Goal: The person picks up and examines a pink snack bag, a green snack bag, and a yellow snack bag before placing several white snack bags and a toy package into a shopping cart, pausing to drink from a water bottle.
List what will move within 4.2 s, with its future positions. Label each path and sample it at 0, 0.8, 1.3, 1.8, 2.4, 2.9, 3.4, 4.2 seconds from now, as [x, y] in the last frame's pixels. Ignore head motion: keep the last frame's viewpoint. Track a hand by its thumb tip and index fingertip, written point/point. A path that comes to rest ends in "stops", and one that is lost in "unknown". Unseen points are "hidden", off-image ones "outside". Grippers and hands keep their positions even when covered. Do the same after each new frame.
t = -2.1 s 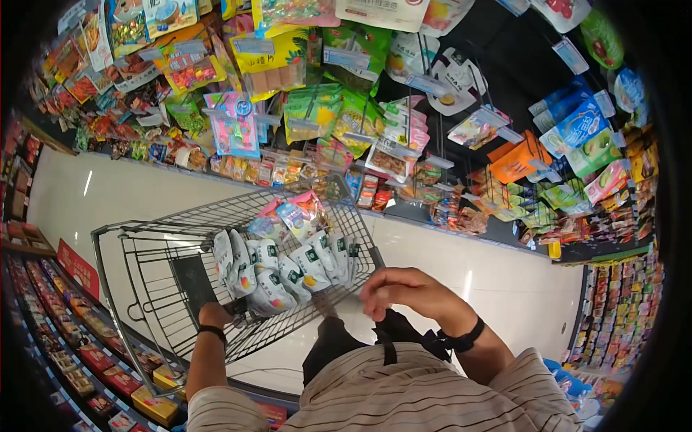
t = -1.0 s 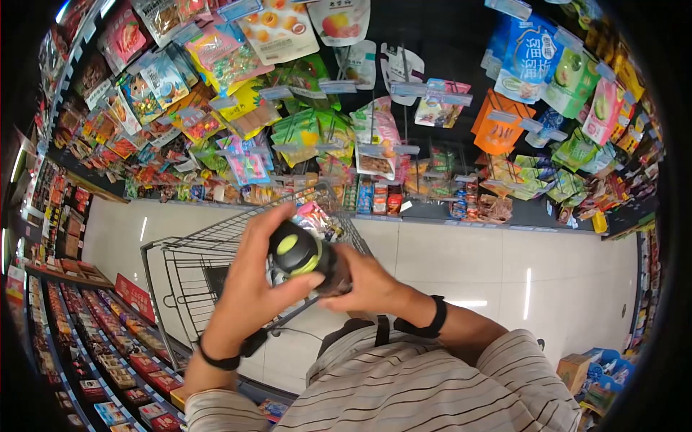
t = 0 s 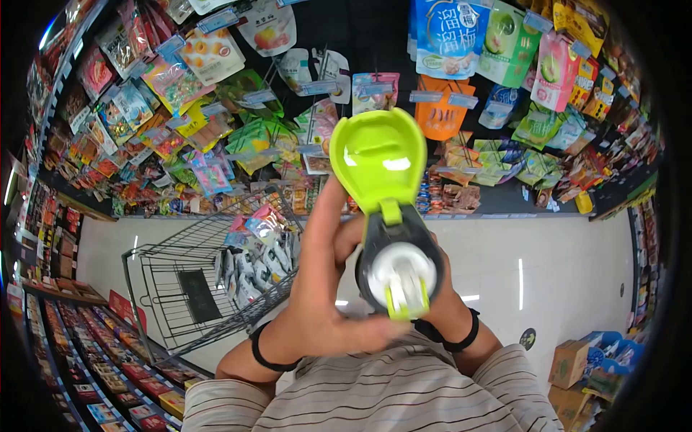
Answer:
black water bottle with green flip lid: [398, 265] [453, 330] [434, 359] [432, 361] [444, 378] [482, 372] [542, 375] [561, 386]
left hand: [406, 333]/[335, 172] [406, 372]/[434, 336] [382, 366]/[405, 332] [349, 360]/[399, 336] [363, 387]/[425, 342] [451, 418]/[485, 363] [560, 351]/[554, 343] [565, 374]/[595, 344]
right hand: [368, 298]/[389, 234] [402, 306]/[421, 268] [397, 327]/[408, 283] [400, 344]/[416, 294] [404, 342]/[413, 302] [434, 355]/[447, 308] [506, 355]/[541, 312] [535, 367]/[579, 323]

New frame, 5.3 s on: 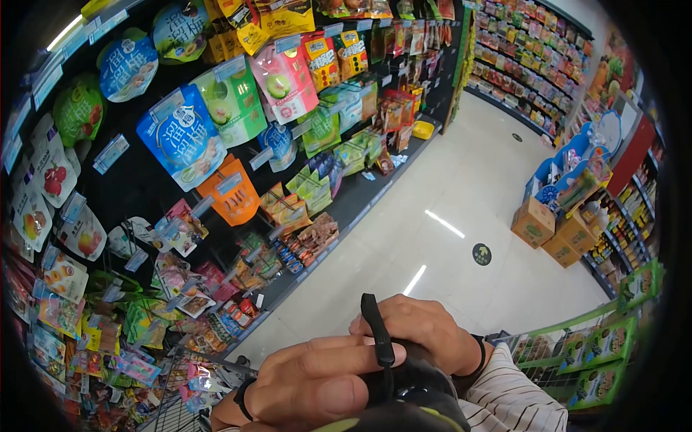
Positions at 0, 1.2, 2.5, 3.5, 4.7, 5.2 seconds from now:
black water bottle with green flip lid: [411, 389] [227, 345] outside outside outside outside
left hand: [297, 379]/[371, 355] [237, 382]/[185, 341] outside outside outside [186, 418]/[186, 418]
right hand: [377, 378]/[368, 326] [271, 378]/[247, 342] [184, 418]/[168, 400] [188, 409]/[178, 395] [196, 408]/[192, 395] [194, 404]/[192, 396]

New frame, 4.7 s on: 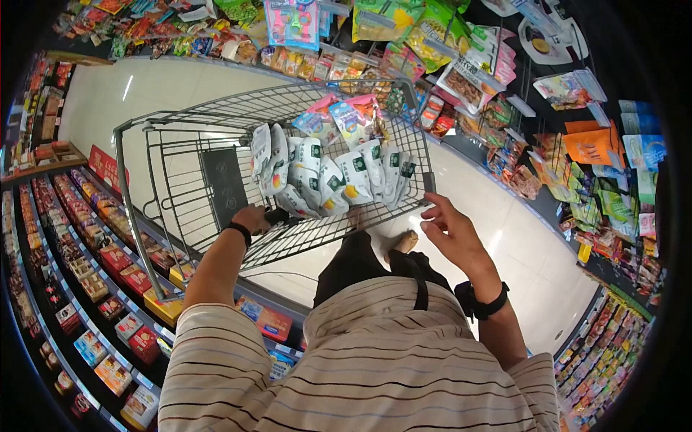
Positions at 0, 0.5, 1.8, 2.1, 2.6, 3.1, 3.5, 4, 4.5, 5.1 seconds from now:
pink and blue cartoon toy package: [356, 119] [356, 119] [432, 164] [501, 209] [533, 232] [545, 233] [545, 233] [562, 231] [562, 227] [524, 218]
left hand: [268, 228]/[261, 215] [286, 132]/[280, 127] [531, 267]/[529, 264] [578, 304]/[577, 281] [575, 322]/[573, 301] [570, 343]/[583, 328] [562, 346]/[578, 337] [570, 345]/[591, 327] [572, 331]/[589, 302] [565, 295]/[567, 283]
right hand: [424, 226]/[428, 197] [426, 217]/[427, 197] [494, 269]/[516, 222] [565, 285]/[551, 267] [581, 316]/[573, 300] [587, 316]/[581, 302] [586, 317]/[579, 302] [591, 322]/[588, 304] [588, 343]/[591, 312] [592, 307]/[588, 293]

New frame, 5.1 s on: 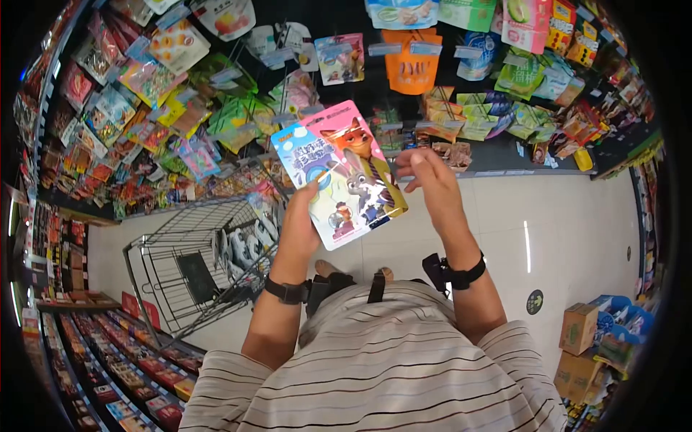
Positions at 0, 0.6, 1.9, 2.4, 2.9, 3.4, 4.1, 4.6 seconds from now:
pink and blue cartoon toy package: [339, 175] [347, 175] [346, 92] [355, 78] [355, 75] [351, 69] [344, 64] [344, 65]
left hand: [311, 183]/[327, 175] [320, 178]/[337, 172] [319, 70]/[317, 72] [324, 48]/[323, 47] stops
right hand: [414, 158]/[400, 155] [386, 161]/[380, 164] [361, 75]/[358, 77] [366, 67]/[362, 70] [365, 66]/[362, 71] [362, 62]/[362, 67] [355, 56]/[352, 55] [356, 56]/[352, 55]

